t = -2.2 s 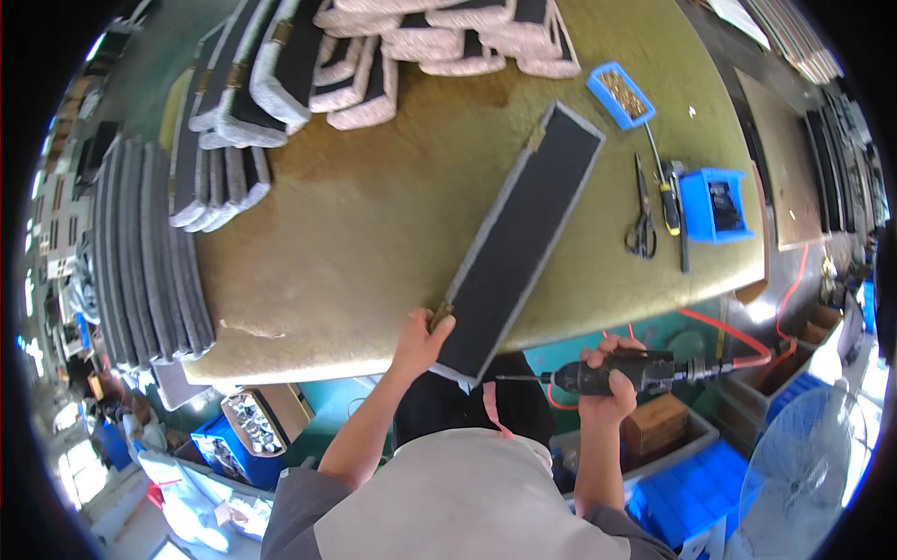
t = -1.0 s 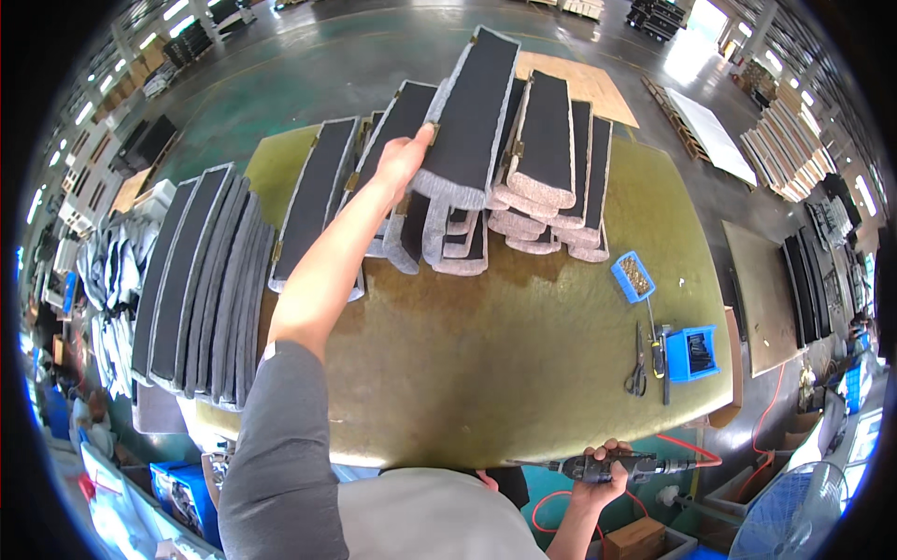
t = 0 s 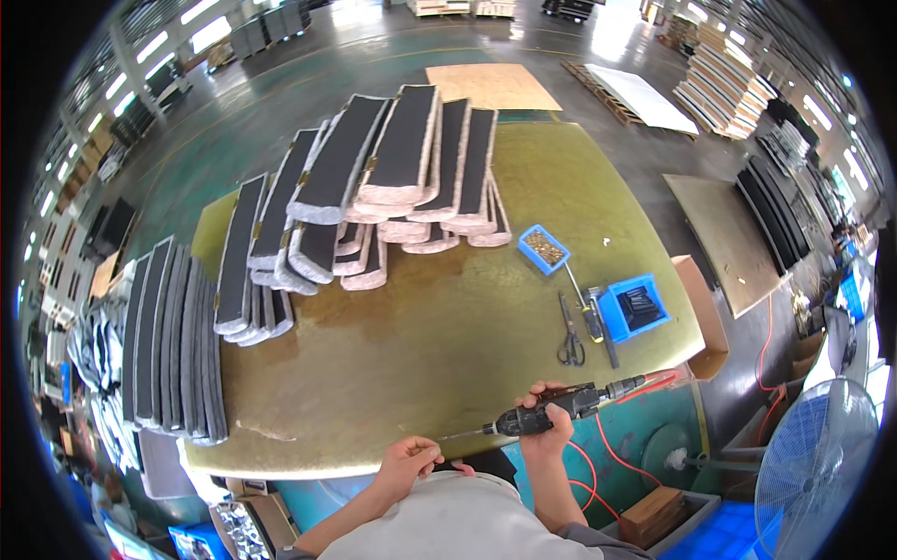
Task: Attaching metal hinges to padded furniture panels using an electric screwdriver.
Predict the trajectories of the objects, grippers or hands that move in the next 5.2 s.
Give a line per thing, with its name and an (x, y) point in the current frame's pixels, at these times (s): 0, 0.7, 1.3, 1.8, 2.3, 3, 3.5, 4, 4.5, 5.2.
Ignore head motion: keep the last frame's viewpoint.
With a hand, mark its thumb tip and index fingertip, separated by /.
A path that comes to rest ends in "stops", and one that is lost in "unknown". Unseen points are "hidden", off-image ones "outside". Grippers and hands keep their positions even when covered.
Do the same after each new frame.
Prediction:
gray padded panel without hinges: (150, 329) (150, 329) (150, 329) (150, 329) (156, 327) (346, 398) (416, 384) (417, 398) stops
black electric screwdriver: (555, 410) (568, 412) (469, 402) (399, 397) (409, 416) (549, 439) (597, 444) (532, 401) (539, 378) (534, 373)
left hand: (435, 452)/(439, 445) (453, 438)/(460, 442) (369, 420)/(376, 432) (248, 391)/(246, 381) (159, 333)/(149, 313) (313, 441)/(314, 431) (427, 423)/(426, 411) (425, 477)/(429, 473) (393, 514)/(398, 512) (421, 524)/(422, 519)
right hand: (551, 408)/(553, 387) (574, 411)/(575, 389) (477, 397)/(478, 373) (401, 387)/(406, 368) (417, 406)/(422, 387) (550, 439)/(552, 418) (608, 438)/(607, 419) (546, 388)/(534, 376) (535, 363)/(534, 364) (537, 353)/(537, 377)

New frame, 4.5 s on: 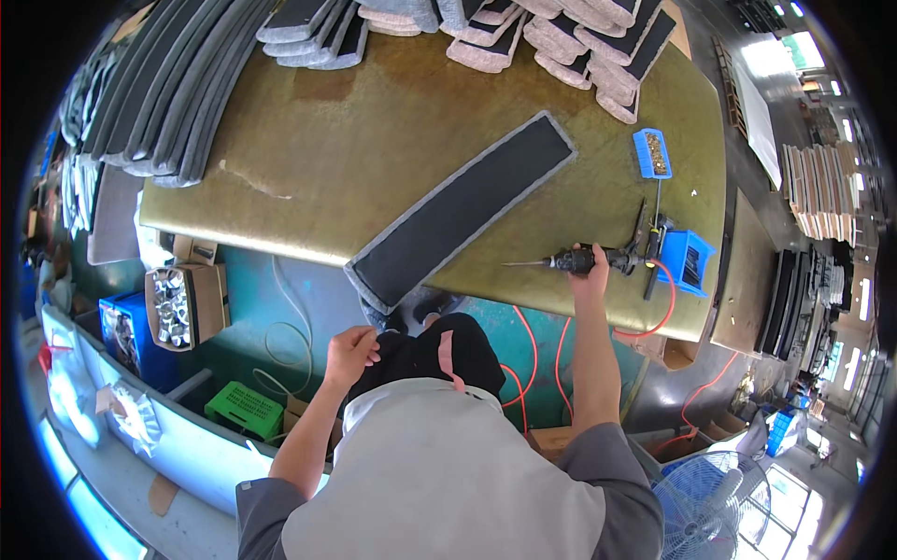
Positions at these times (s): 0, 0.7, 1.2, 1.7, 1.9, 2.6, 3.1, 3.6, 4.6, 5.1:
left hand: (372, 334)/(377, 333) (399, 359)/(400, 352) (315, 382)/(325, 382) (197, 450)/(187, 448) (187, 451)/(175, 449) (109, 399)/(107, 399) (131, 422)/(132, 426) (122, 410)/(119, 414) (126, 433)/(121, 427) (131, 424)/(133, 438)
right hand: (595, 245)/(591, 245) (601, 237)/(584, 258) (466, 254)/(465, 277) (179, 412)/(191, 427) (172, 421)/(184, 435) (105, 364)/(108, 367) (93, 347)/(95, 348) (98, 390)/(96, 381) (100, 386)/(100, 384) (102, 392)/(103, 389)

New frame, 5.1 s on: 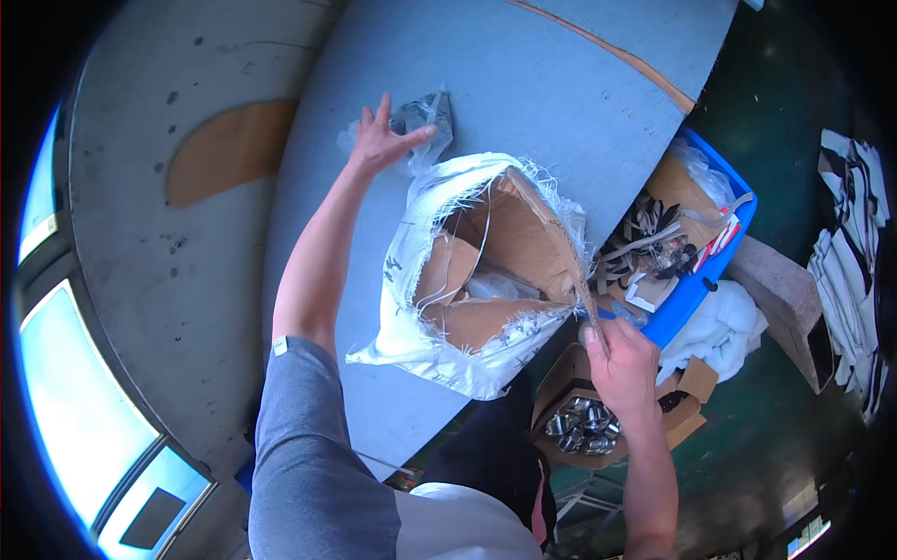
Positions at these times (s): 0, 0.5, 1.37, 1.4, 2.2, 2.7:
cardboard box wrapped in white sack: (476, 273) (499, 290) outside outside hidden hidden
clear plastic bag of hardware: (413, 129) (389, 133) outside outside outside outside
left hand: (429, 141)/(379, 97) (384, 128)/(379, 137) outside outside outside outside
right hand: (591, 334)/(598, 330) (600, 338)/(612, 326) outside outside outside outside

